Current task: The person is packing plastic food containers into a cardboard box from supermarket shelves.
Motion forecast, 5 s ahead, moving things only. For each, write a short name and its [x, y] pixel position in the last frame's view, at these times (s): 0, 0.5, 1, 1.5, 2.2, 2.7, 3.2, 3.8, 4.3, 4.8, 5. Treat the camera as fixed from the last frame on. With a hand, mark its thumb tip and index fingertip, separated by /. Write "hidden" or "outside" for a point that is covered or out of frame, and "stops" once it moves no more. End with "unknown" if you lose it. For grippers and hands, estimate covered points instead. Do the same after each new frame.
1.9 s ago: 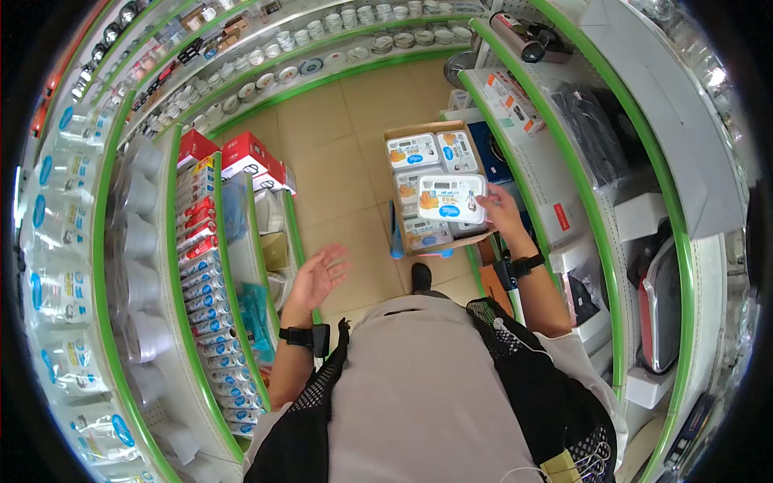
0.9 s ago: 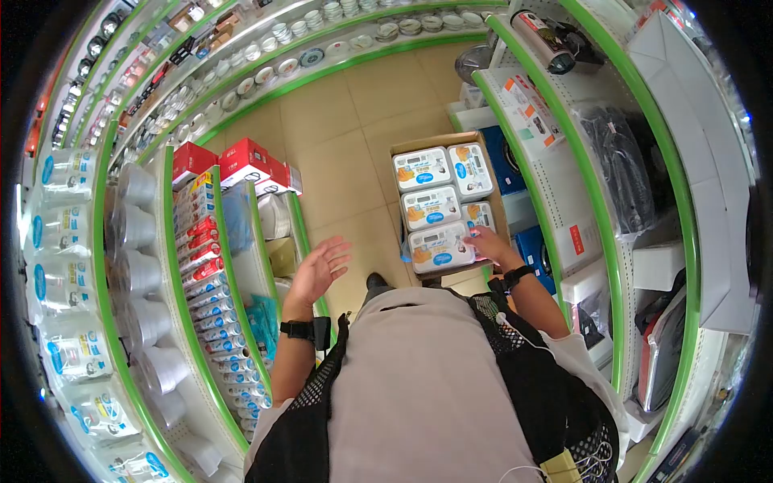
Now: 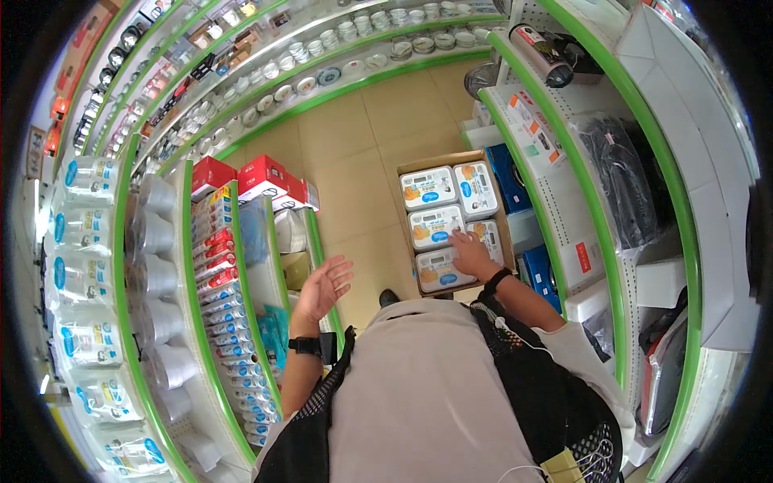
rectangular plastic container pack: hidden hidden hidden hidden hidden hidden hidden outside outside [432, 421] [443, 388]
left hand: [328, 261]/[343, 255] [329, 277]/[343, 270] [310, 337]/[321, 326] [300, 482]/[301, 473] outside outside outside outside outside [399, 438]/[397, 416] [408, 405]/[408, 381]
right hand: [461, 251]/[452, 234] [466, 246]/[456, 235] [476, 244]/[475, 238] [342, 377]/[337, 372] outside outside outside outside outside [464, 429]/[463, 402] [478, 395]/[478, 371]

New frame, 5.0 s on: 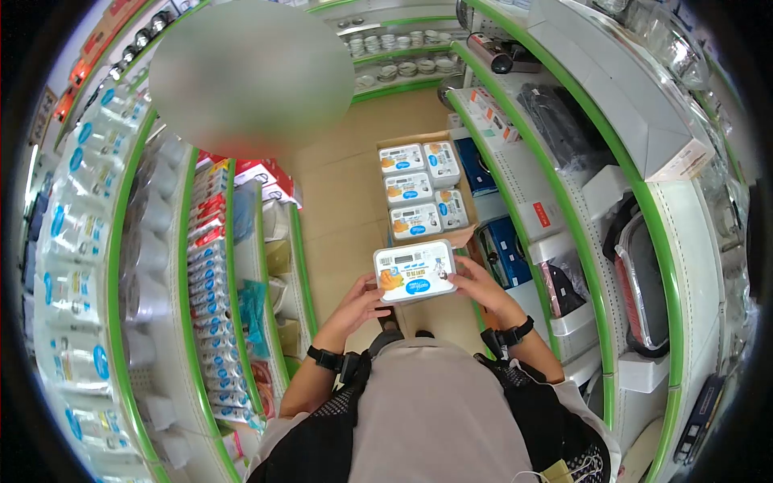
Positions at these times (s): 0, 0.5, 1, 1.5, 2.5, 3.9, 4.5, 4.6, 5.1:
rectangular plastic container pack: [414, 272] [427, 209] [460, 172] [452, 180] [462, 198] [453, 197] [455, 192] [469, 201] [469, 201]
left hand: [379, 288]/[379, 273] [345, 202]/[360, 203] [340, 192]/[351, 192] [351, 191]/[361, 191] [338, 173]/[351, 175] [352, 175]/[363, 176] [374, 180]/[385, 180] [365, 193]/[376, 191] [323, 323]/[330, 310]
right hand: [449, 273]/[447, 258] [445, 183]/[443, 174] [466, 138]/[462, 133] [464, 145]/[459, 139] [472, 183]/[477, 190] [464, 188]/[462, 195] [463, 167]/[464, 152] [456, 166]/[454, 150] [453, 186]/[448, 169]

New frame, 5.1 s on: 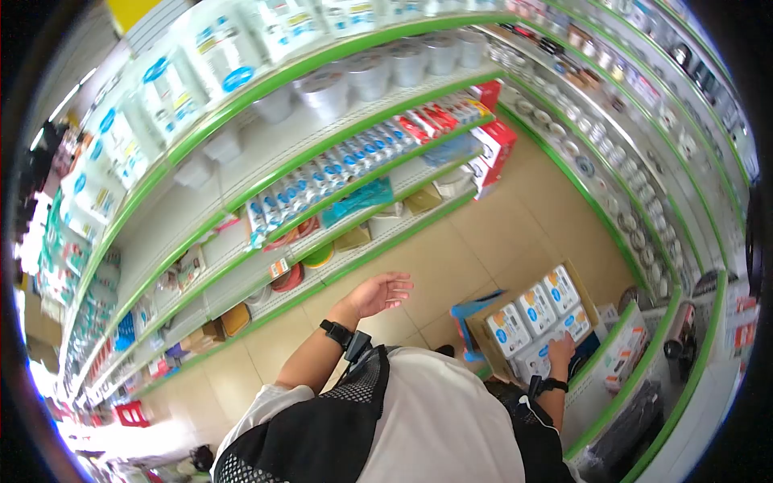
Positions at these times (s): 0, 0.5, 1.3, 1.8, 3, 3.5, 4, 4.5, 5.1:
rectangular plastic container pack: hidden hidden hidden hidden [149, 278] [152, 283] [147, 294] [164, 302] [280, 274]
rectangular plastic container pack: hidden hidden hidden hidden hidden hidden [162, 232] [169, 281] [312, 280]
left hand: [394, 272]/[408, 274] [236, 298]/[249, 293] [159, 290]/[165, 281] [159, 274]/[165, 264] [146, 292]/[148, 286] [150, 296]/[149, 294] [144, 308]/[144, 302] [157, 314]/[159, 301] [262, 285]/[271, 262]
right hand: [552, 336]/[566, 325] [386, 279]/[394, 263] [204, 160]/[217, 161] [222, 140]/[221, 140] [169, 199]/[175, 201] [200, 160]/[199, 163] [171, 222]/[174, 222] [186, 286]/[193, 267] [343, 308]/[360, 280]

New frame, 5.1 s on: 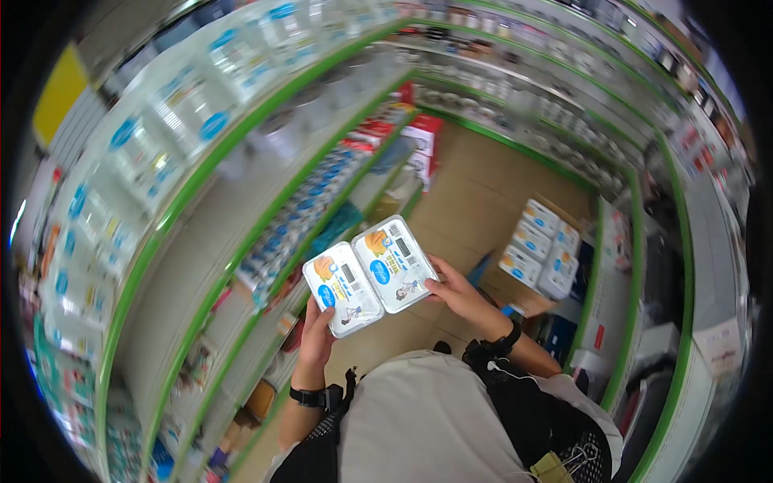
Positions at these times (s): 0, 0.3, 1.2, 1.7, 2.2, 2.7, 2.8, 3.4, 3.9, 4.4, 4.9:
rectangular plastic container pack: [343, 289] [461, 239] [539, 177] [535, 176] [556, 182] [555, 194] [553, 197] [549, 206] stops
rectangular plastic container pack: [395, 263] [506, 237] [589, 193] [582, 212] stops
left hand: [332, 306]/[326, 284] [449, 248]/[443, 230] [531, 171]/[527, 169] [529, 172]/[523, 170] [552, 176]/[545, 175] [551, 187]/[544, 182] [548, 190]/[543, 185] [546, 193]/[549, 195] [552, 196]/[557, 195] [546, 197]/[542, 189] [548, 190]/[544, 186]
right hand: [426, 279]/[423, 254] [532, 255]/[531, 236] [599, 205]/[598, 204] [592, 222]/[590, 220] [591, 222]/[591, 224] [598, 258]/[600, 261] [597, 261]/[599, 264] [593, 255]/[592, 256] [587, 262]/[586, 263] [585, 257]/[582, 258] [580, 259]/[576, 259]

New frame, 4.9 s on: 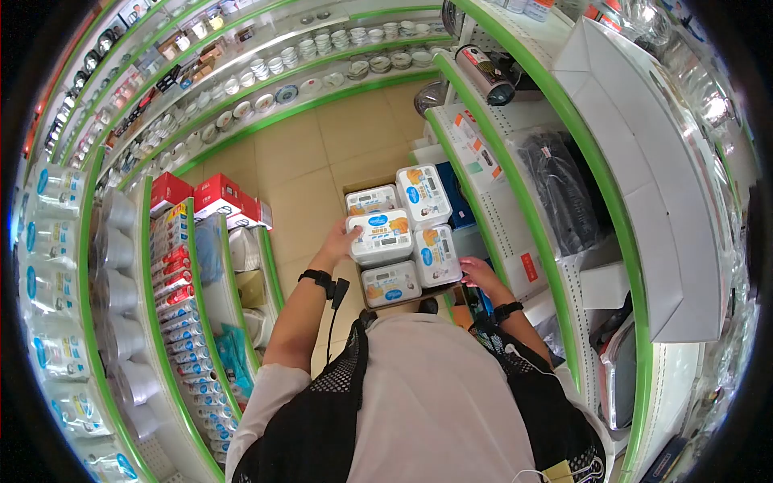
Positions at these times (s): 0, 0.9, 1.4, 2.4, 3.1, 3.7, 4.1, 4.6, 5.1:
rectangular plastic container pack: [379, 237] [379, 259] [377, 261] [386, 272] [386, 244] [383, 243] [385, 243] [380, 240] [389, 246]
left hand: [361, 224]/[355, 213] [367, 235]/[369, 211] [363, 253]/[358, 230] [371, 266]/[381, 244] [361, 256]/[354, 228] [356, 255]/[355, 232] [358, 264]/[355, 238] [350, 257]/[346, 236] [370, 281]/[367, 256]
right hand: [460, 263]/[456, 259] [404, 246]/[406, 214] [404, 254]/[403, 250] [401, 269]/[402, 288] [402, 262]/[401, 274] [419, 258]/[417, 250] [451, 267]/[453, 256] [403, 265]/[405, 240] [423, 275]/[420, 247]

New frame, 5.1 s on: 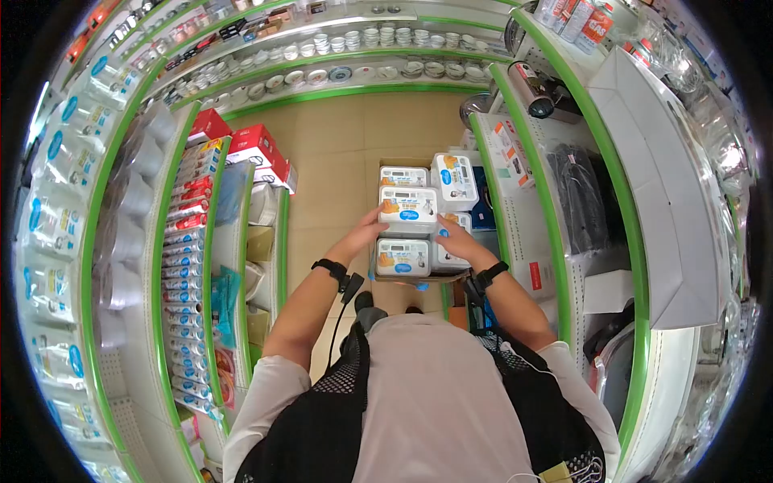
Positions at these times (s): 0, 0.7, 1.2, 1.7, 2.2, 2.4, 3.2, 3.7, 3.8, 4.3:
round plastic container pack: hidden hidden [122, 321] [122, 321] [122, 321] [122, 321] [130, 352] [166, 449] [174, 455] outside
left hand: [388, 222]/[390, 202] [359, 270]/[355, 251] [253, 420]/[254, 406] [241, 468]/[239, 458] [206, 476]/[201, 466] [188, 468]/[183, 457] [172, 458]/[169, 446] [166, 461]/[167, 454] [175, 470]/[174, 463] outside
right hand: [436, 235]/[439, 211] [430, 248]/[438, 218] [394, 289]/[396, 268] [277, 362]/[272, 351] [151, 341]/[155, 329] [113, 320]/[124, 301] [115, 345]/[123, 344] [142, 434]/[142, 427] [130, 409]/[134, 407] [114, 348]/[114, 351]

